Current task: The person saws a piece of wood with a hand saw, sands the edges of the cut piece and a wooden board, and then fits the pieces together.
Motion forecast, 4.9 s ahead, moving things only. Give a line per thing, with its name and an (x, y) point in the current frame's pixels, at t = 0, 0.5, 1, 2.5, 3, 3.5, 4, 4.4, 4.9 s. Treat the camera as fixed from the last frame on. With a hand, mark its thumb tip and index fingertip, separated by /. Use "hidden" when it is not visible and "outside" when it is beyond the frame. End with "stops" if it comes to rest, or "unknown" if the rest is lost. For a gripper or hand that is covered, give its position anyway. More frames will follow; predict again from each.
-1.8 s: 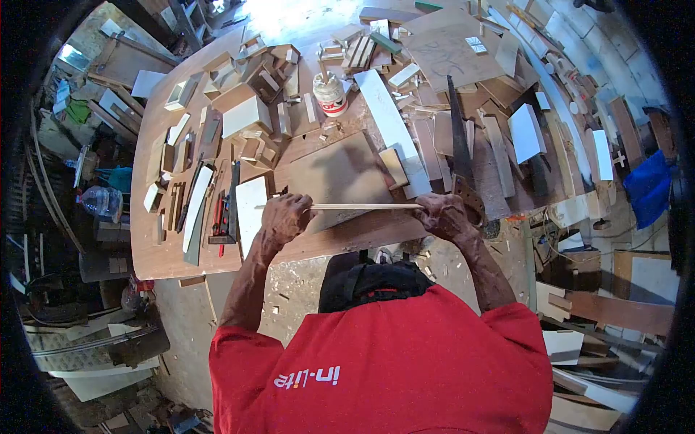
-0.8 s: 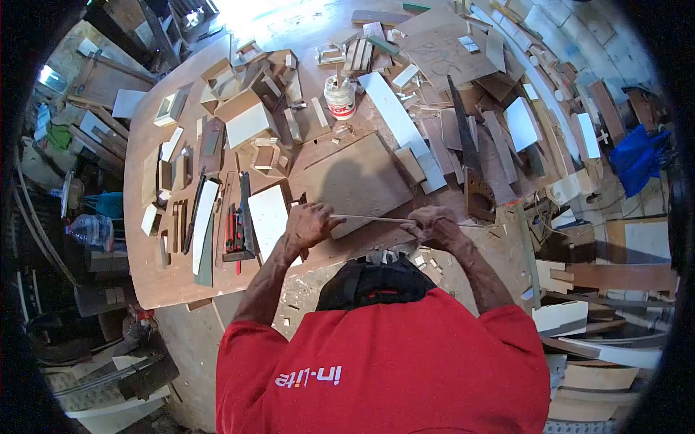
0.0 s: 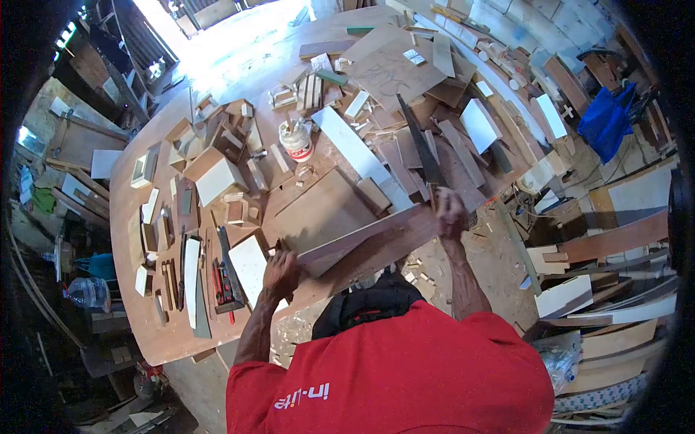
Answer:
long thin wooden strip with one white face: (356, 235) (348, 205) (343, 203) (343, 203) (343, 203) (343, 203) (343, 203) (321, 225) (354, 209)
hand saw with wooden handle: (430, 165) (432, 168) (468, 165) (429, 145) (421, 146) stops
small brown wooden panel assembly: (414, 150) (414, 150) (414, 150) (386, 155) (333, 215) (317, 237) (308, 232) (291, 238) (278, 239)
left hand: (301, 267)/(295, 259) (296, 258)/(288, 242) (383, 157)/(369, 143) (378, 180)/(386, 131) (321, 240)/(326, 189) (301, 257)/(310, 215) (315, 255)/(293, 228) (291, 246)/(302, 240) (284, 249)/(285, 245)
right hand: (443, 193)/(440, 190) (436, 215)/(445, 211) (463, 205)/(471, 206) (440, 184)/(447, 182) (390, 200)/(398, 179) (328, 228)/(328, 220) (322, 235)/(323, 227) (335, 223)/(330, 203) (348, 212)/(343, 205)

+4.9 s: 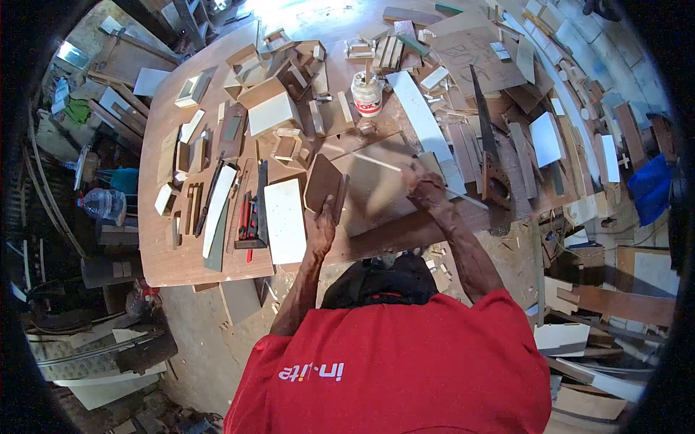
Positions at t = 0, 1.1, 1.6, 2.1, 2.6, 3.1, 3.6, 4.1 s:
long thin wooden strip with one white face: (418, 178) (425, 188) (427, 187) (429, 191) (429, 190) (437, 185) (443, 179) (443, 179)
small brown wooden panel assembly: (326, 187) (339, 181) stops
left hand: (331, 198)/(331, 194) (342, 193)/(335, 177) (335, 194)/(337, 172) (339, 193)/(338, 174) (336, 194)/(340, 184) stops
right hand: (404, 180)/(401, 171) (428, 193)/(429, 189) (428, 193)/(428, 187) (427, 198)/(427, 192) (423, 200)/(423, 194) stops

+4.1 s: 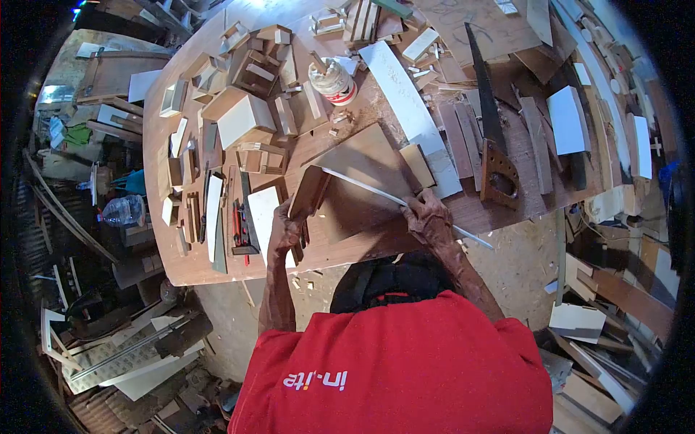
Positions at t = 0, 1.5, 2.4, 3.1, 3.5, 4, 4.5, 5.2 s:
long thin wooden strip with one white face: (408, 205) (410, 187) (337, 148) (275, 118) (257, 124) (238, 133) (252, 124) (272, 104)
small brown wooden panel assembly: (309, 193) (307, 191) (321, 207) (327, 203) (338, 194) stops
left hand: (312, 210)/(310, 196) (301, 201)/(305, 183) (317, 193)/(313, 183) (325, 175)/(334, 166) (326, 174)/(331, 170) (318, 173)/(323, 168) (319, 167)/(320, 168) (330, 165)/(328, 165)
right hand: (403, 211)/(407, 204) (410, 193)/(414, 186) (310, 171)/(316, 169) (353, 210)/(359, 189) (351, 214)/(362, 187) (358, 208)/(361, 187) stops

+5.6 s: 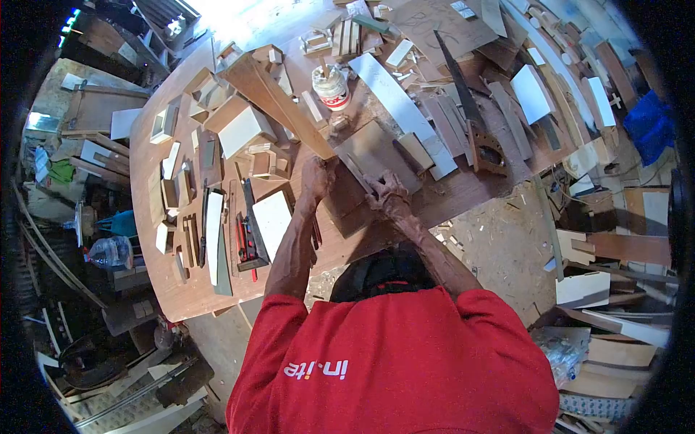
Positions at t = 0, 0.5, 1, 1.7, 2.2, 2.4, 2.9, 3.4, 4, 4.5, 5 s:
long thin wooden strip with one white face: (282, 106) (287, 110) (274, 136) (271, 147) (278, 139) (281, 135) (276, 138) stops
right hand: (367, 195)/(365, 176) (368, 196)/(367, 176) (425, 110)/(427, 112) (415, 94)/(416, 88) (354, 116)/(357, 112) (352, 134)/(353, 130) (364, 124)/(364, 119) (392, 115)/(393, 118) (390, 116)/(396, 119) (388, 125)/(387, 110) (391, 115)/(390, 105)

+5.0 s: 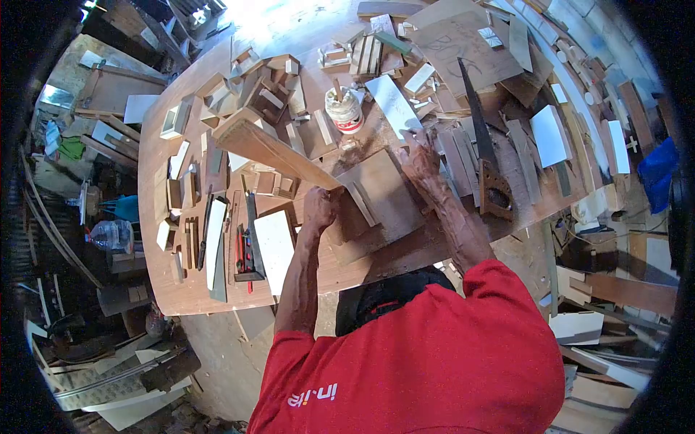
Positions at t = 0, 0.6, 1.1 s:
long thin wooden strip with one white face: (278, 156) (251, 214) (255, 254)
left hand: (339, 195)/(340, 191) (326, 201)/(328, 198) (322, 219)/(321, 213)
right hand: (403, 147)/(403, 136) (305, 130)/(308, 128) (302, 119)/(305, 118)

